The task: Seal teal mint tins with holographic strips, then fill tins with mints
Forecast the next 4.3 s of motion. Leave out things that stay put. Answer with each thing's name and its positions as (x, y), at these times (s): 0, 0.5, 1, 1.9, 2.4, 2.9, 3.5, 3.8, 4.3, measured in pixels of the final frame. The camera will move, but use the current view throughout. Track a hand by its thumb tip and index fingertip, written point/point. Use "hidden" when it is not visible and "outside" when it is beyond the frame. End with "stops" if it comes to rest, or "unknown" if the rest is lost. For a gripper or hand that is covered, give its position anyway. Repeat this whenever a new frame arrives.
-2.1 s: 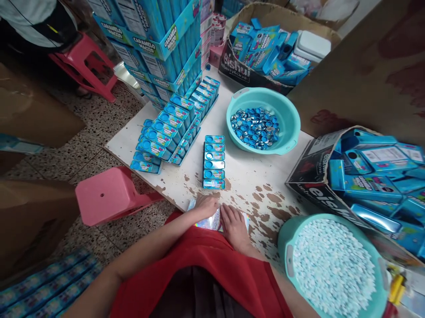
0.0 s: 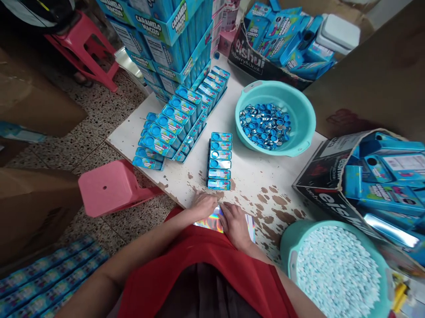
holographic strip: hidden (231, 208) (215, 167) hidden hidden hidden hidden hidden hidden
holographic strip: hidden hidden hidden hidden hidden (228, 199) (216, 154) (216, 153) hidden
left hand: (216, 203)/(216, 210) (225, 200)/(230, 199) (208, 168)/(211, 167) (213, 198)/(211, 198) (211, 201)/(211, 206) (224, 199)/(226, 197) (206, 152)/(209, 149) (212, 155)/(210, 151) (207, 202)/(208, 204)
right hand: (219, 214)/(217, 206) (240, 207)/(243, 213) (222, 167)/(223, 170) (235, 189)/(236, 187) (217, 217)/(215, 216) (232, 197)/(237, 201) (222, 153)/(226, 152) (222, 151)/(232, 148) (214, 207)/(212, 201)

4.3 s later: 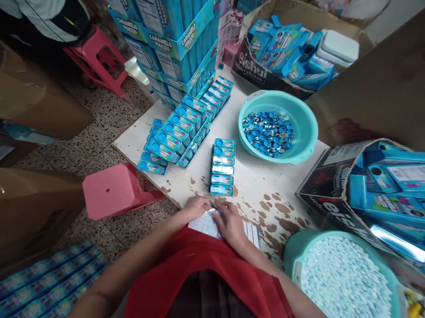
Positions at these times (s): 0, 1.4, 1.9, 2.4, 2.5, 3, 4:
left hand: (209, 207)/(211, 210) (210, 149)/(213, 147) (219, 153)/(213, 149) (208, 187)/(206, 186) (206, 202)/(207, 202) (205, 204)/(207, 205) (209, 142)/(215, 137)
right hand: (217, 213)/(215, 207) (226, 149)/(227, 151) (221, 152)/(236, 147) (227, 187)/(229, 185) (218, 206)/(216, 203) (209, 218)/(207, 216) (228, 141)/(227, 143)

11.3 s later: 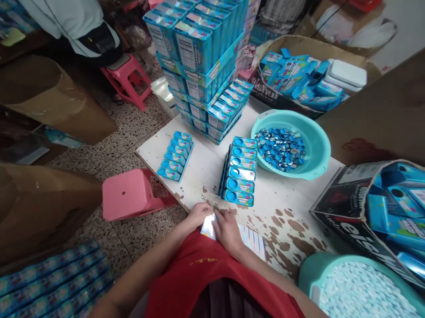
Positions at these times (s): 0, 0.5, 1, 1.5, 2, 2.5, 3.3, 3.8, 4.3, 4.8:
holographic sticker sheet: (232, 235) (225, 233) (233, 237) (233, 237) (233, 237) (231, 233) (228, 239) (232, 234) (232, 234) (237, 245)
holographic strip: hidden hidden (232, 213) (234, 194) hidden hidden hidden hidden hidden hidden
holographic strip: hidden hidden hidden hidden hidden hidden (221, 221) (230, 185) hidden hidden
left hand: (214, 210)/(213, 213) (213, 209)/(213, 210) (226, 213)/(227, 220) (224, 190)/(221, 188) (219, 209)/(214, 193) (209, 211)/(207, 217) (217, 219)/(220, 202) (224, 182)/(227, 177) (227, 182)/(226, 174) (220, 209)/(217, 207)
right hand: (214, 220)/(211, 209) (223, 223)/(225, 228) (239, 215)/(239, 215) (242, 194)/(253, 193) (253, 200)/(258, 196) (210, 219)/(208, 208) (232, 223)/(235, 228) (240, 183)/(242, 186) (242, 179)/(256, 176) (257, 216)/(256, 215)

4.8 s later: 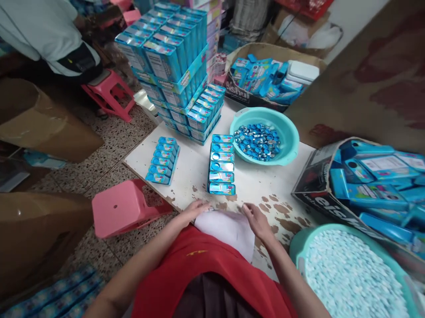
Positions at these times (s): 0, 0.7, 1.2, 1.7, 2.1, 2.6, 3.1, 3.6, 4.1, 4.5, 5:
holographic sticker sheet: (224, 230) (203, 265) (210, 246) (216, 263) (217, 260) (212, 267) (197, 253) (216, 236) (225, 227) (222, 223) (222, 224)
left hand: (210, 203)/(208, 203) (154, 266)/(155, 288) (193, 214)/(193, 208) (200, 222)/(200, 207) (195, 235)/(200, 217) (192, 234)/(194, 235) (185, 226)/(184, 229) (198, 212)/(200, 214) (238, 224)/(242, 218) (247, 220)/(243, 226) (249, 216)/(249, 218)
right hand: (243, 203)/(243, 204) (249, 276)/(263, 259) (224, 267)/(227, 259) (237, 276)/(234, 265) (245, 284)/(269, 265) (241, 278)/(248, 265) (223, 252)/(223, 254) (250, 235)/(246, 234) (259, 227)/(252, 218) (255, 234)/(251, 220) (268, 238)/(266, 243)

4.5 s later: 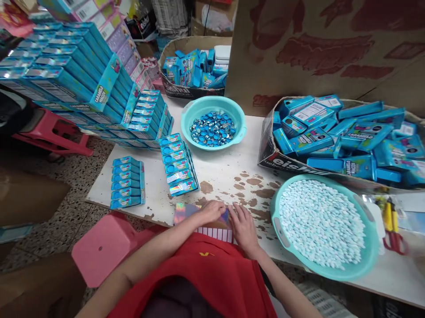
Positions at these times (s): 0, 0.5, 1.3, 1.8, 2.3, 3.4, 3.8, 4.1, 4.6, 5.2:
holographic sticker sheet: (205, 221) (205, 221) (188, 221) (188, 221) (195, 214) (203, 218) (198, 220) stops
holographic strip: hidden (233, 219) (169, 173) (173, 170) hidden hidden hidden hidden hidden hidden
holographic strip: hidden hidden hidden hidden hidden hidden (230, 203) (198, 188) (164, 160) hidden
left hand: (224, 208)/(222, 215) (224, 204)/(226, 205) (160, 175)/(165, 175) (162, 172)/(164, 169) (180, 219)/(181, 229) (217, 204)/(217, 209) (228, 201)/(233, 205) (189, 190)/(194, 190) (154, 161)/(156, 161) (161, 186)/(165, 181)
right hand: (234, 217)/(227, 206) (238, 217)/(239, 222) (173, 167)/(179, 170) (175, 163)/(185, 157) (220, 189)/(226, 189) (227, 216)/(226, 220) (232, 201)/(239, 208) (201, 182)/(207, 186) (171, 156)/(173, 158) (187, 153)/(192, 149)

